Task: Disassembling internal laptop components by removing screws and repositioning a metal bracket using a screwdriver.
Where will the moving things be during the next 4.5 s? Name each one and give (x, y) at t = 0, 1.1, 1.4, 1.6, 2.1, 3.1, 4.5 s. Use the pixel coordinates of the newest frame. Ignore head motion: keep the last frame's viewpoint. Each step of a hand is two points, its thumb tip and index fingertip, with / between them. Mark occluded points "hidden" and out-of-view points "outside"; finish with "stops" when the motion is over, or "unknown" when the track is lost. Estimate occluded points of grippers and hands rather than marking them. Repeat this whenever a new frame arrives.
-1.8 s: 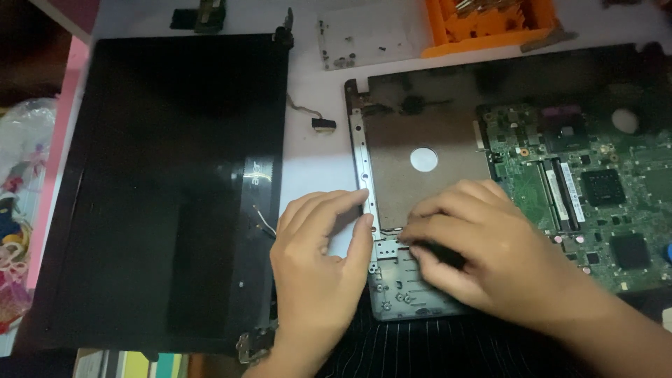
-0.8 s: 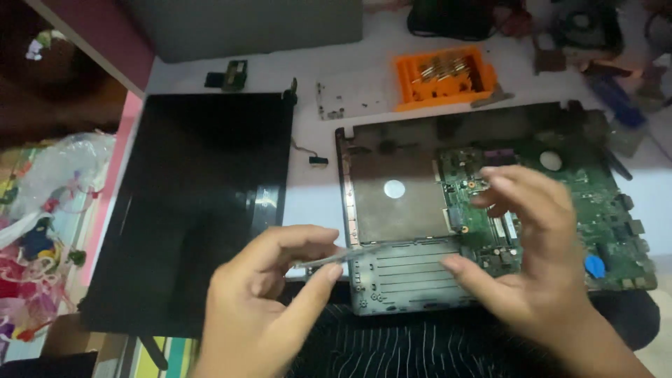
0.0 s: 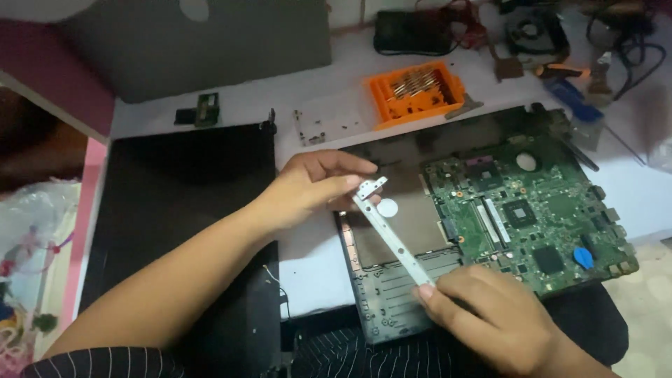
silver metal bracket: (391, 236) (351, 213) (347, 212) (348, 214) (345, 216) stops
blue-handled screwdriver: (580, 105) (580, 105) (580, 105) (580, 105) (580, 105) (580, 105) outside
left hand: (358, 183)/(375, 172) (326, 174)/(324, 140) (328, 173)/(326, 143) (331, 174)/(327, 145) (332, 177)/(333, 157) (345, 199)/(354, 161) (346, 198)/(350, 154)
right hand: (429, 309)/(423, 288) (369, 269)/(381, 276) (359, 274)/(369, 270) (357, 287)/(362, 276) (366, 279)/(358, 259) (600, 158)/(609, 148) (622, 150)/(631, 152)

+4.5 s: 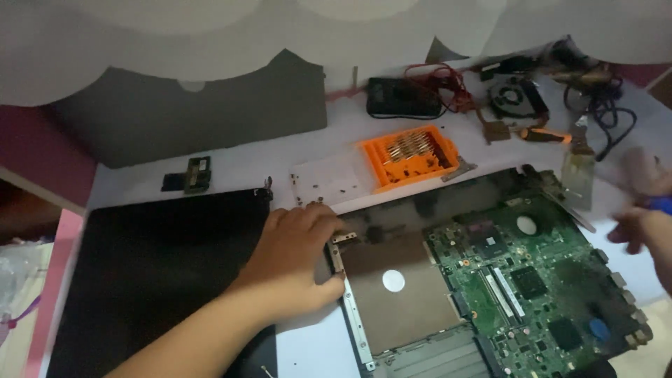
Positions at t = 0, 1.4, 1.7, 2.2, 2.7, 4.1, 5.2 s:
blue-handled screwdriver: (658, 204) (440, 174) (517, 245) (520, 285) (517, 291) (506, 302) (478, 360)
small screw: hidden (330, 187) (378, 249) (383, 282) (384, 285) (373, 305) (362, 346)
left hand: (349, 279)/(349, 227) (348, 263)/(336, 224) (357, 265)/(353, 227) (378, 292)/(386, 279) (370, 287)/(381, 281) (369, 297)/(383, 287) (350, 326)/(373, 289)
right hand: (610, 207)/(619, 208) (401, 193)/(412, 166) (488, 248)/(496, 229) (500, 291)/(506, 274) (503, 294)/(506, 274) (503, 311)/(490, 283) outside/(445, 341)

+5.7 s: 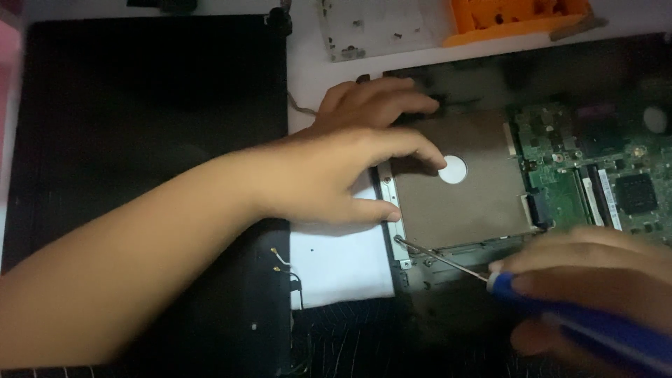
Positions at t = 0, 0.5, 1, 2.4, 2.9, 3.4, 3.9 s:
silver metal bracket: (387, 186) (391, 196) (394, 215) (394, 192) stops
blue-handled screwdriver: (551, 307) (557, 298) (501, 323) (531, 223) (519, 235) (505, 249) (524, 272)
small screw: (399, 239) (401, 238) hidden hidden hidden (417, 256) hidden
left hand: (391, 217)/(440, 170) (400, 213)/(404, 217) (396, 245)/(396, 250) (422, 252)/(441, 234) (432, 255)/(428, 251) (440, 298)/(479, 236) (457, 297)/(489, 256)
right hand: (538, 354)/(506, 273) (545, 339)/(521, 271) (504, 319)/(493, 281) (460, 267)/(476, 233) unknown

